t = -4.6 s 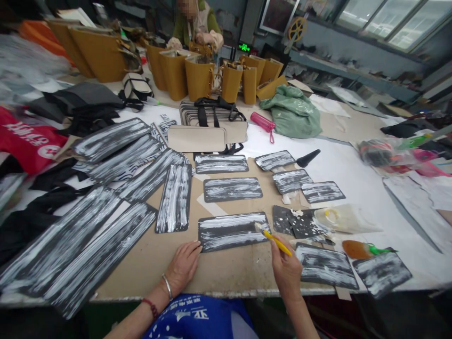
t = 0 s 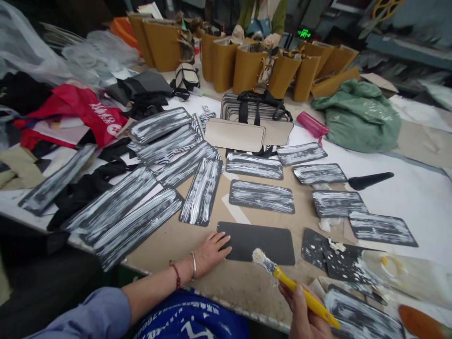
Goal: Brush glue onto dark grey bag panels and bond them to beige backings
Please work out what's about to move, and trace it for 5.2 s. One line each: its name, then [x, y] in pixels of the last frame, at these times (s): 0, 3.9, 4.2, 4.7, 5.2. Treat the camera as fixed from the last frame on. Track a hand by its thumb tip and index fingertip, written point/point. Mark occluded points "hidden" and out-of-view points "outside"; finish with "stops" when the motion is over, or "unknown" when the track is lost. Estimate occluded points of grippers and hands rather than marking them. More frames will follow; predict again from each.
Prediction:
yellow-handled glue brush: [293, 287] outside [308, 269] [241, 234] [299, 254]
left hand: [224, 255]/[231, 250] [225, 257]/[229, 250] [222, 259]/[228, 250] [220, 267]/[227, 250] [220, 262]/[227, 249]
right hand: [294, 291]/[293, 283] outside [315, 273]/[310, 266] [243, 233]/[244, 231] [304, 254]/[301, 254]

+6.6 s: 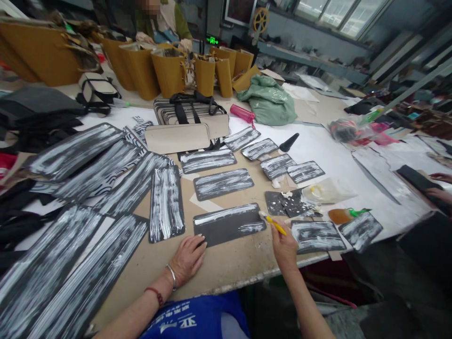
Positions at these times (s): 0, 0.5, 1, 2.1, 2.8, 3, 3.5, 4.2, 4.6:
yellow-handled glue brush: [273, 223] [262, 228] [272, 239] [221, 249] [242, 242] [259, 240] [227, 260] [254, 238] [245, 228]
left hand: [199, 253]/[206, 246] [199, 253]/[207, 246] [199, 253]/[207, 246] [192, 265]/[200, 252] stops
right hand: [272, 229]/[270, 224] [263, 231]/[259, 223] [272, 244]/[268, 236] [220, 252]/[220, 245] [242, 244]/[242, 241] [258, 242]/[259, 239] [230, 266]/[223, 253] [252, 245]/[251, 236] [244, 229]/[244, 228]

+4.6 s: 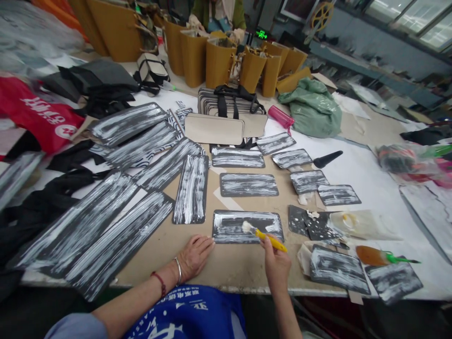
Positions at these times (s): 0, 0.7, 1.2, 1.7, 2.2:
yellow-handled glue brush: [264, 237] [235, 246] [240, 224] [295, 231] [284, 240]
left hand: [205, 256]/[215, 246] [204, 255]/[215, 246] [205, 257]/[217, 245] [209, 254]/[218, 246] [217, 227]/[213, 224]
right hand: [265, 239]/[262, 236] [239, 250]/[235, 241] [242, 226]/[239, 221] [294, 231]/[290, 229] [288, 239]/[282, 237]

